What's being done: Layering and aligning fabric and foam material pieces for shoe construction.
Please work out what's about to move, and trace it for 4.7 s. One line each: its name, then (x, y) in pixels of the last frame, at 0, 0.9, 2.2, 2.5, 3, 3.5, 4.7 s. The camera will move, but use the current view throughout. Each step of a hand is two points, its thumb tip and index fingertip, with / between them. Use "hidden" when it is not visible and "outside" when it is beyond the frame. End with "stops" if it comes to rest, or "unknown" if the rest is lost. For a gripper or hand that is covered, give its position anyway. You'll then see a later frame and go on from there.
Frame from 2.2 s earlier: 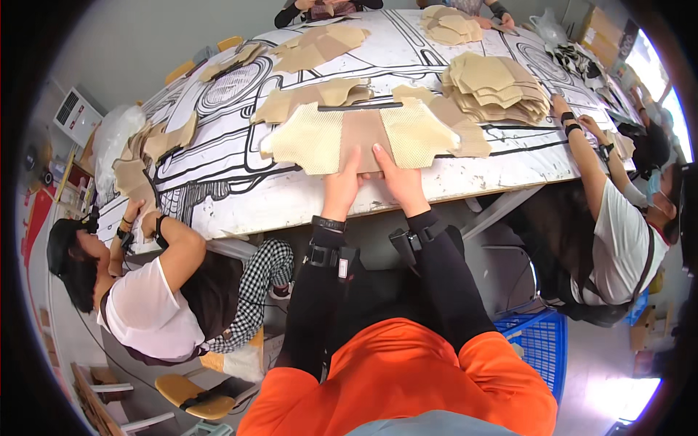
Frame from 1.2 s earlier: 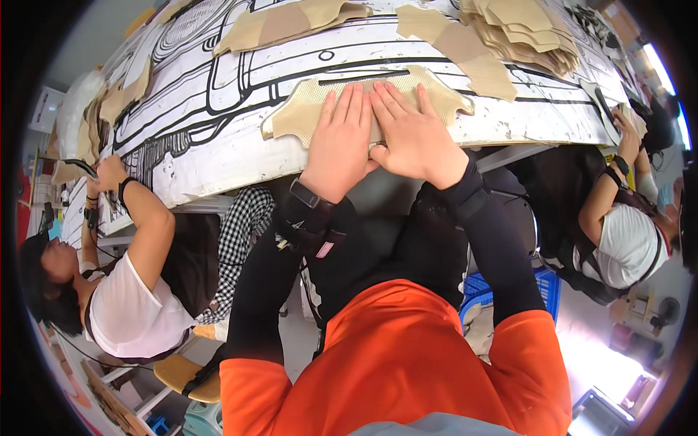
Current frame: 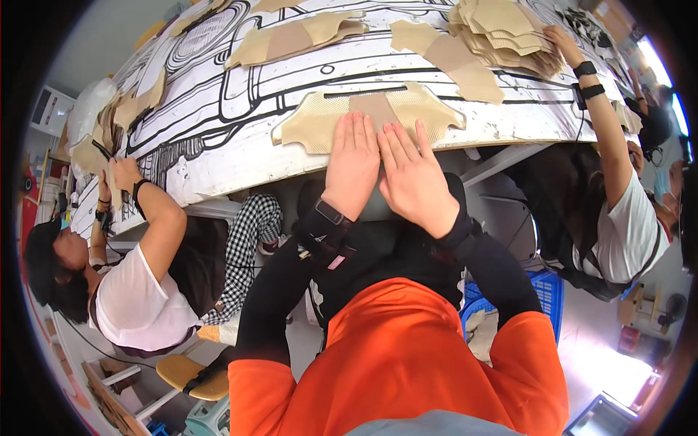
beige mesh shoe upper with brown center panel: (371, 116) (381, 148) (283, 35) stops
left hand: (365, 152)/(365, 116) (390, 211)/(387, 190) (270, 47)/(277, 54) (281, 46)/(281, 56) (299, 103)/(289, 110) (287, 158)/(278, 148) (351, 124)/(317, 121)
right hand: (384, 176)/(385, 133) (408, 160)/(396, 168) (355, 110)/(350, 109) (357, 109)/(351, 108) (363, 118)/(361, 114) (416, 141)/(429, 104) (388, 143)/(394, 120)

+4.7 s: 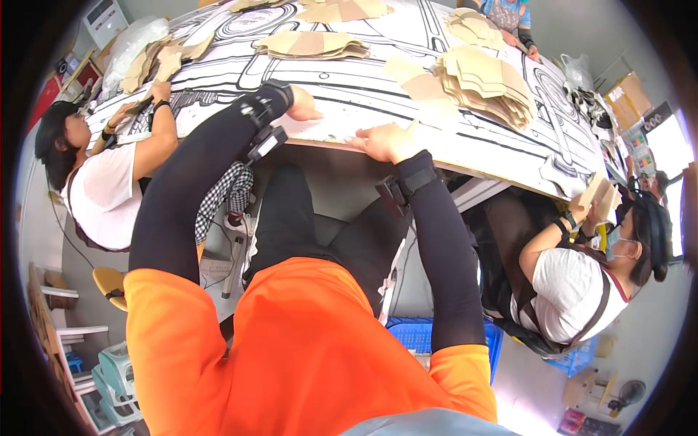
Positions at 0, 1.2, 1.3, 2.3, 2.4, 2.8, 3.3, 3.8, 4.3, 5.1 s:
left hand: (325, 119)/(303, 111) (305, 154)/(304, 125) (306, 155)/(305, 124) (303, 117)/(288, 115) (319, 112)/(290, 121) (342, 111)/(348, 106) (344, 116)/(333, 125) (297, 150)/(300, 122) (269, 126)/(261, 99) (324, 122)/(304, 115)
right hand: (344, 137)/(360, 128) (334, 154)/(365, 131) (334, 154)/(367, 126) (344, 159)/(375, 118) (364, 152)/(391, 113) (385, 130)/(399, 107) (394, 141)/(415, 144) (388, 156)/(415, 144) (336, 138)/(345, 106) (387, 152)/(383, 130)

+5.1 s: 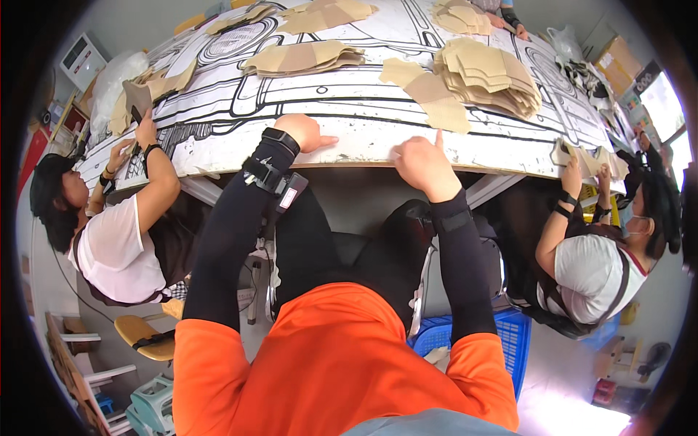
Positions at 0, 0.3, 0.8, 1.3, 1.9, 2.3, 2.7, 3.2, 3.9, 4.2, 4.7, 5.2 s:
left hand: (334, 140)/(311, 134) (336, 140)/(313, 132) (408, 179)/(399, 136) (375, 170)/(364, 144) (324, 173)/(320, 153) (294, 156)/(275, 119) (265, 158)/(261, 145) (290, 133)/(282, 132) (293, 148)/(278, 131) (296, 146)/(287, 125) (296, 161)/(293, 137) (291, 165)/(284, 140)
right hand: (405, 163)/(396, 140) (412, 187)/(402, 152) (442, 186)/(441, 148) (431, 165)/(425, 143) (416, 155)/(421, 159) (412, 164)/(407, 139) (409, 167)/(401, 143) (412, 167)/(395, 150) (399, 186)/(402, 154) (403, 180)/(401, 147) (390, 177)/(392, 145) (378, 168)/(384, 165)

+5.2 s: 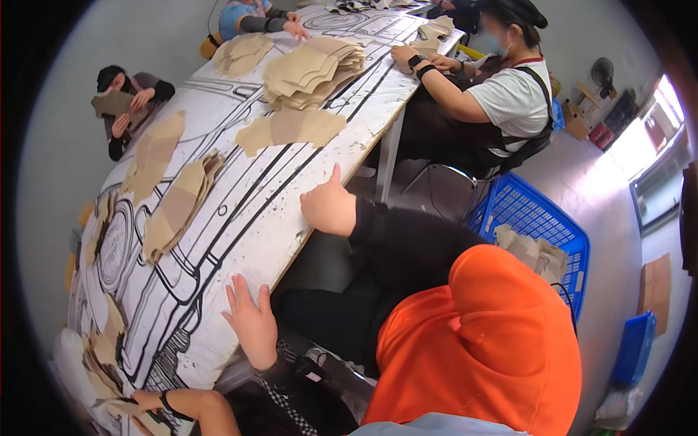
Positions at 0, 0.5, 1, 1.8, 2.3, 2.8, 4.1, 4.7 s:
left hand: (266, 288)/(237, 277) (262, 259)/(254, 278) (282, 236)/(252, 242) (285, 217)/(258, 216) (297, 279)/(268, 260) (255, 326)/(221, 316) (326, 255)/(281, 231) (343, 223)/(302, 214)
right hand: (317, 216)/(316, 210) (335, 191)/(305, 197) (349, 213)/(317, 197) (362, 186)/(334, 176) (346, 187)/(321, 169) (323, 185)/(322, 179) (360, 193)/(332, 179) (375, 172)/(346, 154)

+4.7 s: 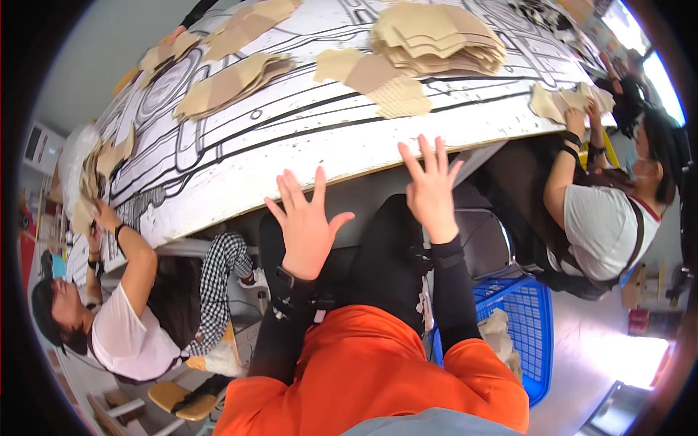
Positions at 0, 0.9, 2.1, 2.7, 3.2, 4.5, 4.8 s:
left hand: (347, 206)/(317, 171) (217, 216)/(205, 193) (286, 227)/(266, 186) (329, 156)/(313, 137) (343, 198)/(321, 165) (243, 227)/(213, 201) (236, 224)/(218, 193)
right hand: (420, 181)/(403, 145) (397, 158)/(397, 149) (395, 185)/(377, 152) (402, 131)/(388, 107) (386, 179)/(369, 150) (370, 182)/(344, 144) (372, 179)/(339, 159)

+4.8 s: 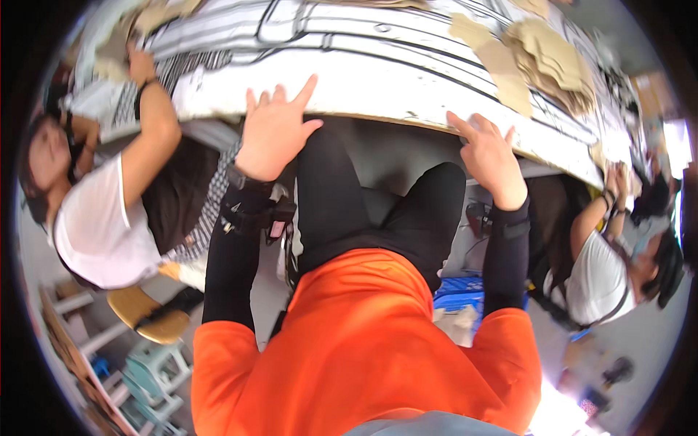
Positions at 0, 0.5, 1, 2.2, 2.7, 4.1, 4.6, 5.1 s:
left hand: (313, 123)/(311, 79) (347, 118)/(342, 75) (366, 123)/(373, 87) (354, 128)/(352, 96) (332, 132)/(330, 92) (439, 134)/(455, 106) (433, 145)/(449, 108) (421, 145)/(429, 114)
right hand: (475, 149)/(454, 115) (449, 149)/(456, 123) (468, 161)/(449, 135) (491, 158)/(486, 134) (490, 156)/(492, 124) (516, 169)/(522, 140) (499, 154)/(506, 126) (525, 155)/(520, 133)

